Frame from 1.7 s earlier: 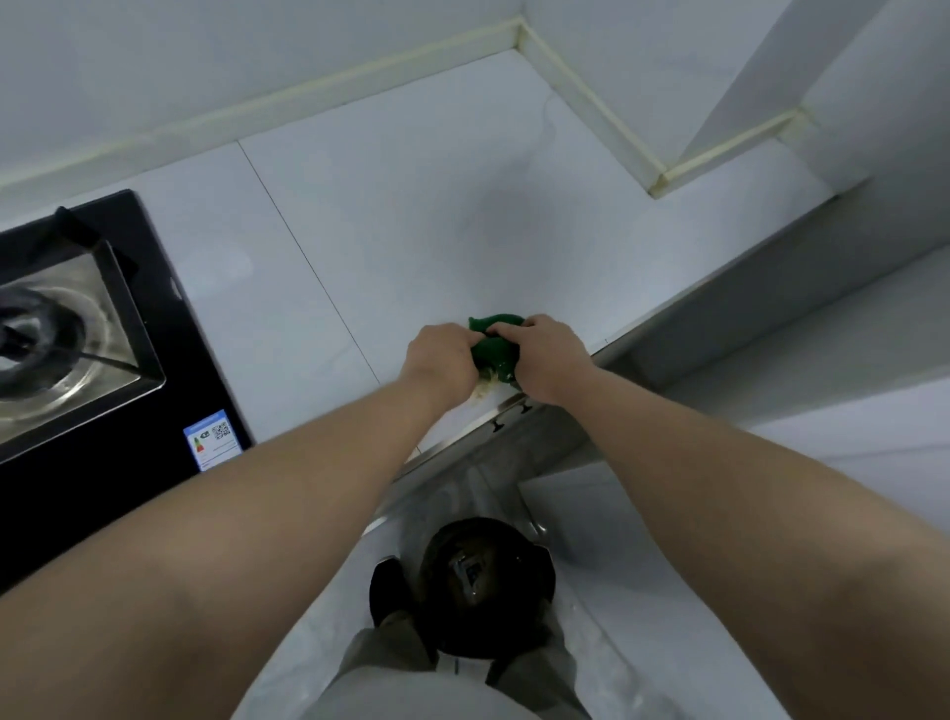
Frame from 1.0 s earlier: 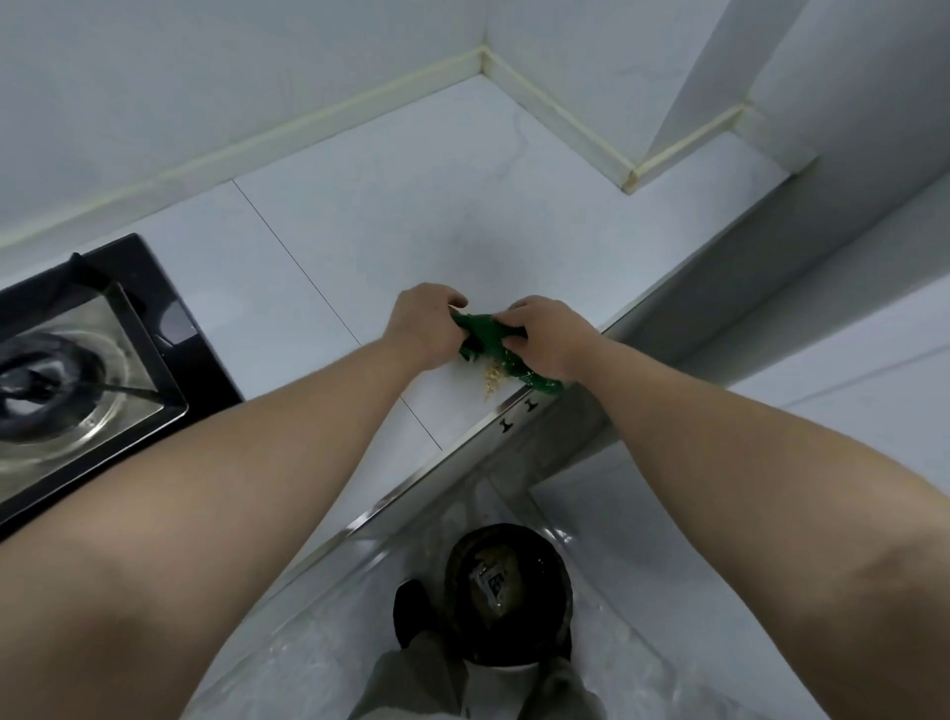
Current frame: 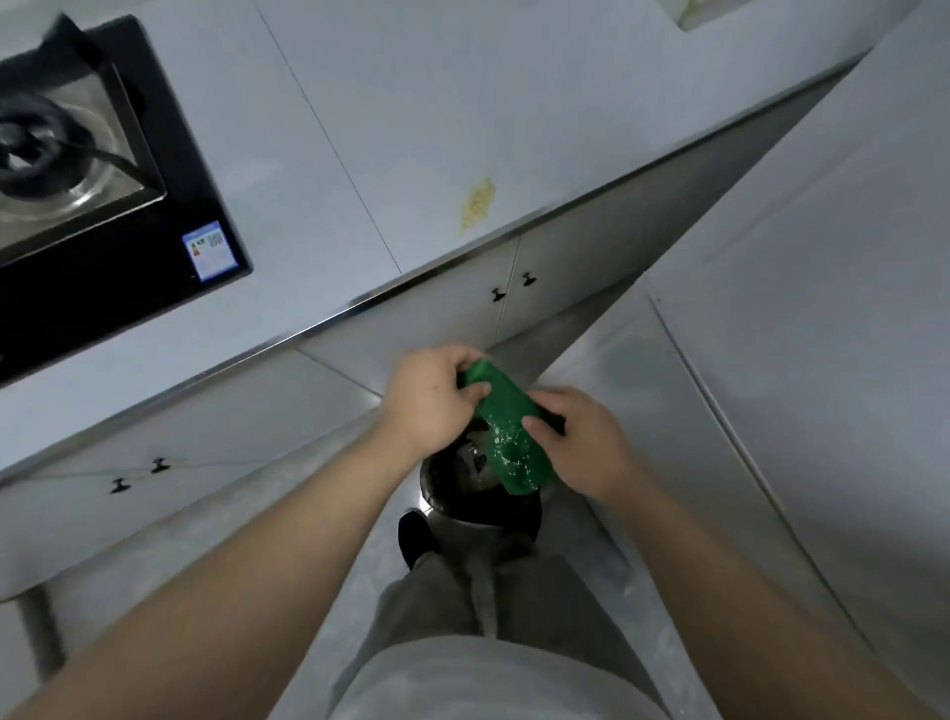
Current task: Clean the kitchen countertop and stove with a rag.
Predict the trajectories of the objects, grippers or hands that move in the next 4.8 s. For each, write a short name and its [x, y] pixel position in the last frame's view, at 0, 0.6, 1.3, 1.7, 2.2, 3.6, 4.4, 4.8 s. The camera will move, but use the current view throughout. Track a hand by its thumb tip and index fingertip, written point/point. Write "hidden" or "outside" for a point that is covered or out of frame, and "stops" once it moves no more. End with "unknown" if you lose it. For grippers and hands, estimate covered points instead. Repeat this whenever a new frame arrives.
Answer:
green rag: [509, 426] [473, 454] [483, 452] [480, 437] [424, 371] [502, 294] [493, 127] [450, 321]
white trash basket with black liner: [478, 482] [478, 482] [489, 462] [465, 466] [442, 458] [471, 433] [485, 376] [494, 373]
left hand: [486, 387]/[489, 375] [445, 443]/[440, 429] [455, 470]/[450, 478] [431, 485]/[425, 497] [329, 444]/[367, 466] [361, 426]/[392, 441] [388, 388]/[419, 397] [384, 374]/[418, 385]
right hand: [527, 418]/[521, 397] [477, 457]/[483, 455] [486, 459]/[494, 459] [481, 430]/[488, 433] [437, 352]/[452, 349] [549, 228]/[548, 234] [510, 159]/[493, 116] [487, 296]/[440, 306]

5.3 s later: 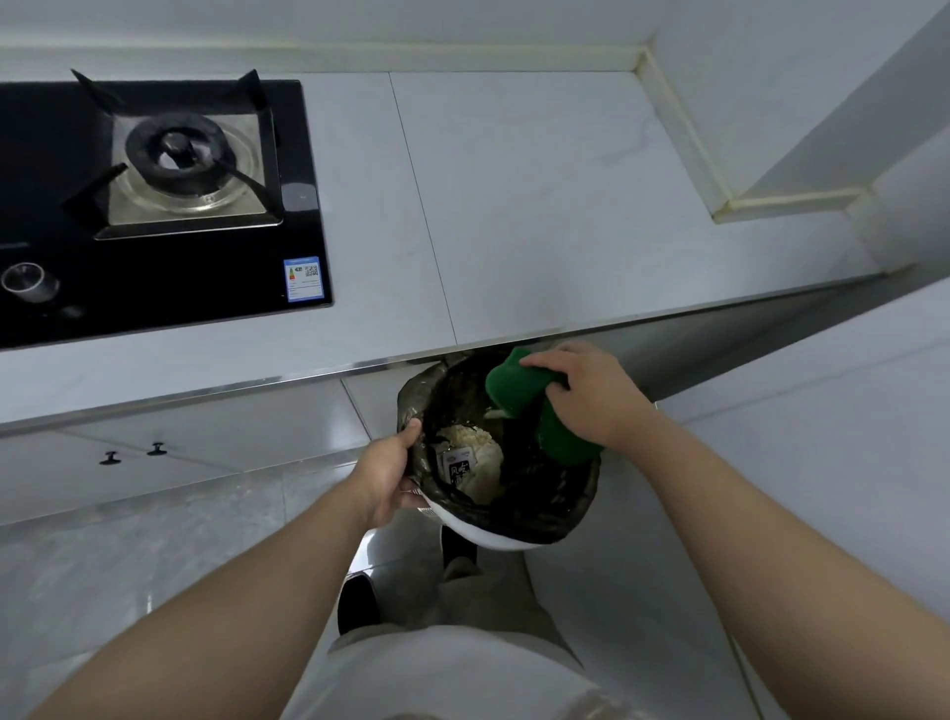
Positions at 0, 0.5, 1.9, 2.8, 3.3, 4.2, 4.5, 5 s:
green rag: [534, 398] [467, 458] [435, 448] [385, 374] [276, 236] [152, 379] [81, 553] outside
white trash basket with black liner: [500, 448] [460, 473] [412, 493] [426, 475] [327, 496] [211, 525] [139, 550] outside
left hand: [418, 422]/[438, 442] [381, 449]/[402, 475] [322, 490]/[352, 512] [326, 490]/[362, 492] [216, 546]/[261, 538] [96, 605]/[157, 582] [48, 642]/[114, 611] outside
right hand: [556, 377]/[524, 356] [493, 452]/[494, 419] [475, 421]/[453, 383] [430, 404]/[392, 399] [314, 238]/[274, 217] [202, 367]/[158, 363] [123, 483]/[57, 519] outside

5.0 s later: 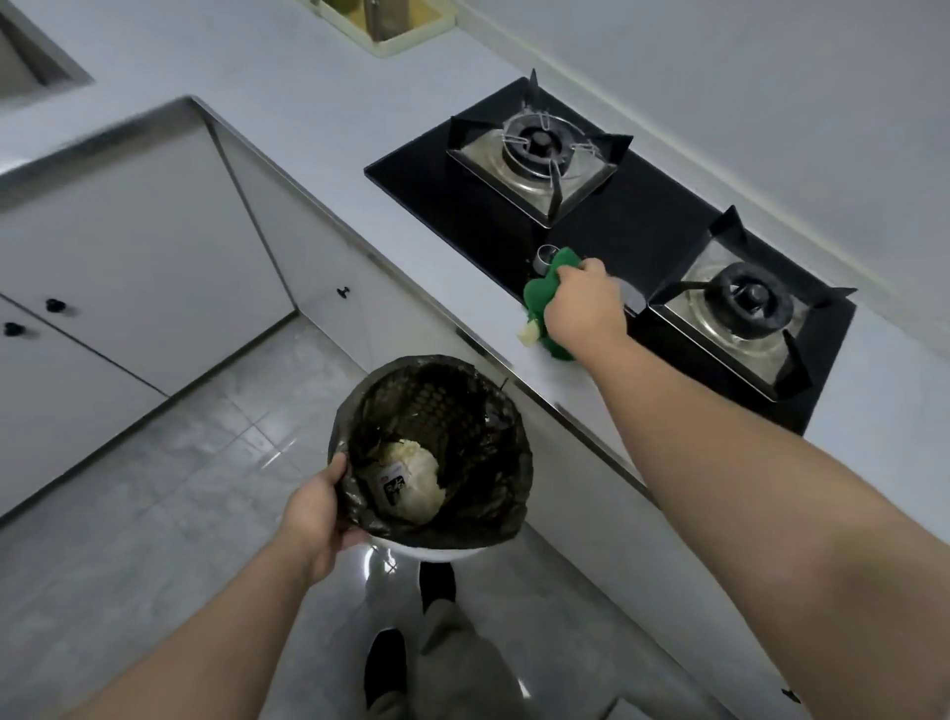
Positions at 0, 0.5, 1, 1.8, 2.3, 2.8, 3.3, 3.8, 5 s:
green rag: [549, 301] [458, 326] [410, 357] [370, 466] [367, 487] [317, 477] outside outside outside
white trash basket with black liner: [432, 456] [407, 421] [394, 412] [355, 475] [366, 498] [308, 501] [308, 501] hidden hidden
left hand: [345, 458]/[373, 469] [312, 410]/[338, 427] [302, 410]/[329, 425] [308, 475]/[319, 493] [317, 497]/[321, 514] [233, 493]/[227, 498] outside outside outside
right hand: [564, 305]/[561, 285] [491, 312]/[470, 293] [427, 336]/[402, 333] [379, 456]/[370, 440] [376, 475]/[376, 464] [330, 458]/[336, 449] outside outside outside

